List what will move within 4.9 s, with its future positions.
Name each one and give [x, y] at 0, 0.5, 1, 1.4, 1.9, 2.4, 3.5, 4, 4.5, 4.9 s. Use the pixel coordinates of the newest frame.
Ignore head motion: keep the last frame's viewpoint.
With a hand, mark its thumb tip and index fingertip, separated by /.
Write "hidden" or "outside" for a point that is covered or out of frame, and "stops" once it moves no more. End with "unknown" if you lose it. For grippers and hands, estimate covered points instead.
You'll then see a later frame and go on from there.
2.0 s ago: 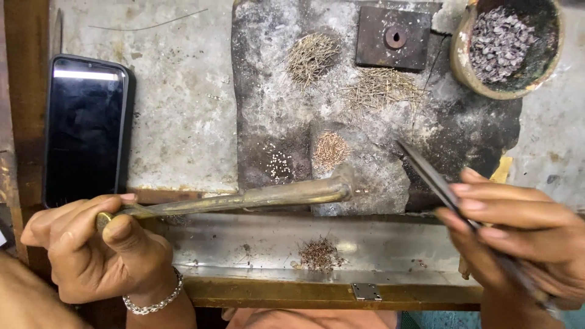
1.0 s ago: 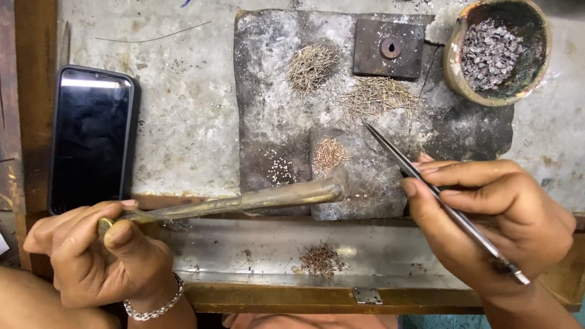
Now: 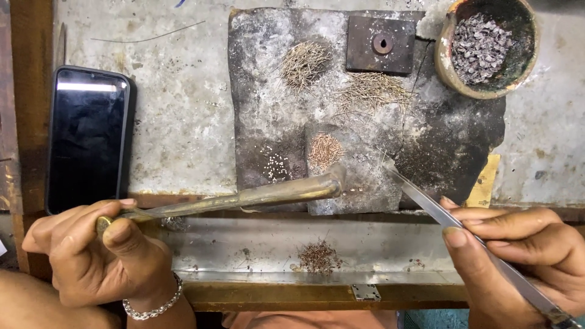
brass gas torch: [238, 199] [239, 199] [238, 199] [238, 198] [237, 196] [239, 197] [272, 208] [278, 213] [277, 217] [277, 219]
steel tweezers: [477, 246] [472, 238] [441, 257] [448, 243] [435, 235] [431, 252] [448, 224] [442, 222] stops
left hand: [115, 225]/[110, 215] [117, 222]/[112, 211] [115, 219]/[113, 212] [118, 221]/[109, 212] [116, 220]/[112, 214] [120, 222]/[113, 214] [155, 214]/[147, 207] [160, 218]/[153, 204] [157, 220]/[149, 206] [158, 222]/[147, 206]
right hand: [451, 224]/[490, 252] [441, 229]/[493, 246] [432, 264]/[455, 282] [432, 239]/[451, 269] [427, 235]/[445, 265] [426, 276]/[452, 284] [450, 236]/[480, 233] [448, 234]/[474, 236] stops

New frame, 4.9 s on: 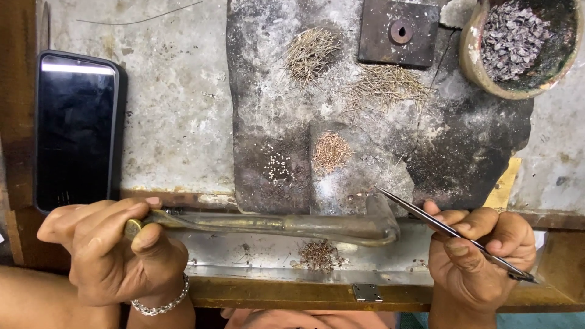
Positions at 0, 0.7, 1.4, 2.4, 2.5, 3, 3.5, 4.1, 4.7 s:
brass gas torch: [279, 226] [281, 222] [281, 222] [265, 220] [269, 220] [281, 222] [279, 221] [263, 218] [250, 210]
steel tweezers: [456, 235] [456, 234] [455, 234] [457, 232] [457, 232] [455, 232] [455, 231] [455, 231] [448, 265]
left hand: [148, 231]/[139, 209] [149, 227]/[139, 208] [152, 229]/[142, 209] [132, 232]/[125, 213] [136, 232]/[130, 215] [150, 225]/[142, 210] [152, 226]/[142, 213] [132, 229]/[123, 214] [123, 227]/[116, 212]
right hand: [459, 246]/[490, 251] [458, 244]/[489, 249] [459, 243]/[490, 247] [457, 240]/[489, 247] [456, 241]/[489, 248] [455, 241]/[488, 247] [456, 243]/[489, 246] [457, 241]/[487, 245] [464, 275]/[482, 269]

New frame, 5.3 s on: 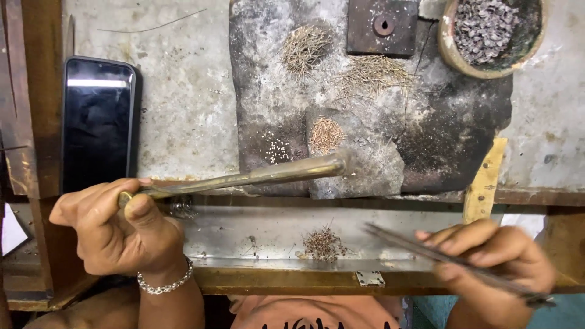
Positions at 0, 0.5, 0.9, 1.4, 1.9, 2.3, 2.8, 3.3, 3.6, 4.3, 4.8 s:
brass gas torch: [247, 177] [245, 186] [249, 194] [270, 197] [270, 198] [267, 200] [268, 203] [271, 204] [273, 204] [252, 198] [248, 196]
steel tweezers: [459, 264] [481, 184] [476, 184] [446, 203] [446, 201] [445, 200] [445, 200] [446, 200] [446, 200] [446, 199] [389, 252]
left hand: [135, 198]/[131, 190] [132, 203]/[129, 196] [133, 204]/[128, 196] [151, 202]/[146, 191] [150, 202]/[143, 191] [147, 204]/[140, 193] [148, 204]/[142, 195] [149, 205]/[146, 191] [151, 202]/[144, 191] [133, 203]/[128, 194] [134, 204]/[127, 197]
right hand: [443, 275]/[472, 266] [485, 185]/[511, 182] [482, 185]/[514, 187] [456, 218]/[479, 211] [455, 214]/[477, 210] [454, 212]/[477, 205] [453, 210]/[477, 206] [454, 207]/[476, 204] [454, 209]/[477, 205] [455, 207]/[477, 204] [369, 252]/[393, 259]

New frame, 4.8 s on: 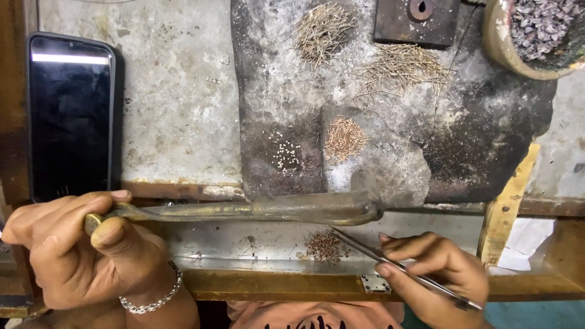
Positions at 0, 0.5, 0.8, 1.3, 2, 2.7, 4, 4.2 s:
brass gas torch: [250, 210] [249, 210] [248, 212] [248, 213] [272, 199] [248, 199] [267, 219] [264, 222]
steel tweezers: [405, 269] [520, 237] [515, 234] [463, 254] [446, 267] [511, 226] [470, 222] [456, 226]
left hand: [111, 229]/[106, 213] [111, 230]/[106, 212] [110, 230]/[104, 212] [107, 230]/[103, 215] [126, 219]/[126, 202] [107, 221]/[105, 206] [121, 226]/[116, 206] [114, 232]/[112, 212]
right hand: [382, 268]/[409, 278] [530, 241]/[566, 242] [515, 230]/[547, 246] [442, 260]/[501, 280] [464, 308]/outside [514, 226]/[547, 234] [477, 233]/[505, 234] [469, 241]/[495, 241]

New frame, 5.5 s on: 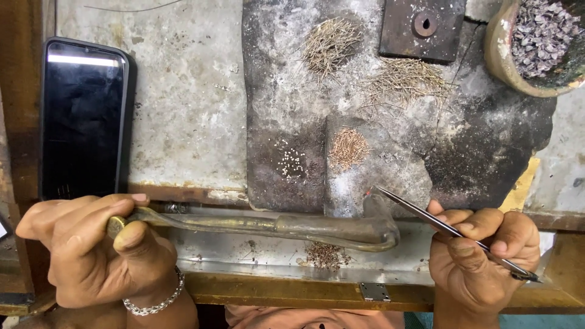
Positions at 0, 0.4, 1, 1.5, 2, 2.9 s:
brass gas torch: [273, 226] [274, 225] [262, 223] [247, 212] [245, 202] [250, 212]
steel tweezers: [457, 233] [458, 232] [457, 232] [453, 283] [383, 291] [316, 283]
left hand: [131, 230]/[124, 209] [133, 226]/[125, 210] [121, 233]/[116, 212] [108, 232]/[103, 213] [107, 229]/[103, 213] [101, 235]/[100, 216]
right hand: [461, 243]/[495, 252] [465, 243]/[495, 249] [465, 241]/[496, 248] [489, 295]/[476, 297] [356, 290]/[374, 286] [305, 284]/[319, 293]

